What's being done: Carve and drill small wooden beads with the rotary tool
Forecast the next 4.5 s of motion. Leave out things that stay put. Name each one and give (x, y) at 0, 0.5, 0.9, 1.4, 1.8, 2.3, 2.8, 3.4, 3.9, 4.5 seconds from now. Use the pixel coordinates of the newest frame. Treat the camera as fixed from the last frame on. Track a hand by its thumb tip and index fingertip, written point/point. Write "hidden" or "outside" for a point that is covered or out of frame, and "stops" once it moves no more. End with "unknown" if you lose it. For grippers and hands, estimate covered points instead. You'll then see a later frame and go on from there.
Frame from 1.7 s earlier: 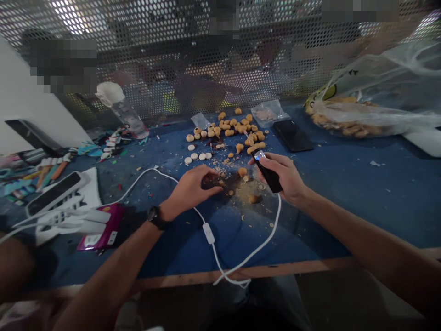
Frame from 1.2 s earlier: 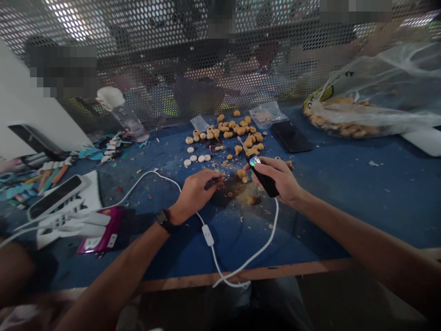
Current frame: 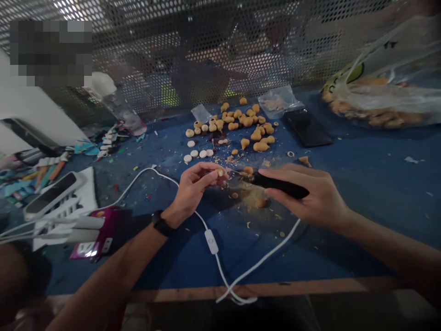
small gourd-shaped wooden bead: (220, 173) (224, 175) (224, 174) (225, 175) (225, 176) (225, 176) stops
left hand: (221, 173)/(219, 170) (225, 177)/(224, 170) (226, 178)/(224, 170) (227, 181)/(225, 172) (228, 182)/(225, 172) (228, 182)/(225, 172) (229, 183)/(226, 173) stops
right hand: (268, 191)/(257, 174) (270, 195)/(259, 183) (272, 195)/(259, 184) (271, 196)/(260, 184) (272, 194)/(258, 183) (273, 192)/(260, 183) (272, 193)/(258, 183) stops

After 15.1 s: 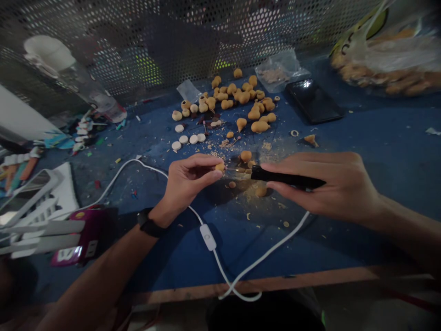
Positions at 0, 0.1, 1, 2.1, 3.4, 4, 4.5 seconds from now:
black rotary tool: (284, 178) (284, 178) hidden (297, 161) (296, 165) (303, 168) (294, 162)
small gourd-shaped wooden bead: (220, 167) (220, 167) (215, 162) (218, 175) (198, 276) (198, 268) (202, 259)
white cord with inline switch: (207, 236) (207, 236) (207, 236) (207, 236) (210, 239) (210, 244) (213, 251)
left hand: (223, 174)/(221, 163) (223, 174)/(221, 163) (215, 162)/(216, 154) (219, 180)/(229, 172) (205, 286)/(206, 258) (207, 284)/(206, 257) (209, 264)/(216, 248)

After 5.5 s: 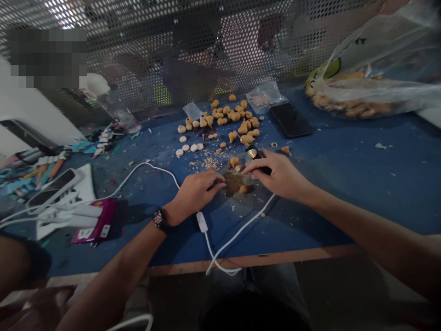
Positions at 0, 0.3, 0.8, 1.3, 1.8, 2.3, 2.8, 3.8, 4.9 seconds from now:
black rotary tool: (260, 162) (257, 161) (258, 165) (249, 166) stops
left hand: (224, 184)/(223, 182) (218, 182)/(218, 179) (218, 182)/(219, 182) (219, 190)/(218, 188) (239, 200)/(229, 194) (223, 175)/(225, 182) (231, 181)/(231, 191) (228, 181)/(227, 197) (223, 170)/(223, 188)
right hand: (252, 169)/(242, 175) (256, 167)/(248, 175) (253, 167)/(248, 166) (239, 188)/(234, 187) (238, 197)/(228, 194) (239, 192)/(230, 192) (237, 193)/(229, 188) (238, 189)/(227, 186) (235, 196)/(229, 193)

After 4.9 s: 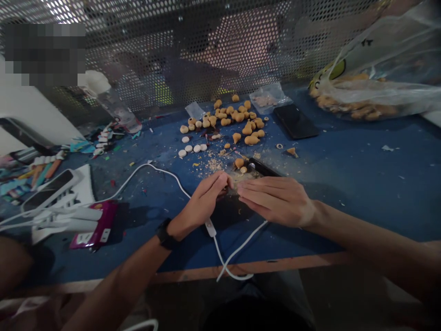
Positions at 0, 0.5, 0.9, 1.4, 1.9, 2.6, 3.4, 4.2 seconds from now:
left hand: (232, 172)/(230, 191) (241, 188)/(235, 182) (244, 196)/(235, 183) (245, 197)/(233, 186) (245, 197)/(236, 186) (247, 199)/(238, 189) (249, 203)/(241, 191) (245, 199)/(236, 188)
right hand: (244, 199)/(238, 197) (247, 187)/(241, 186) (248, 189)/(241, 190) (246, 191)/(237, 191) (245, 190)/(239, 189) (246, 192)/(242, 193) (245, 194)/(241, 195) (248, 189)/(242, 190)

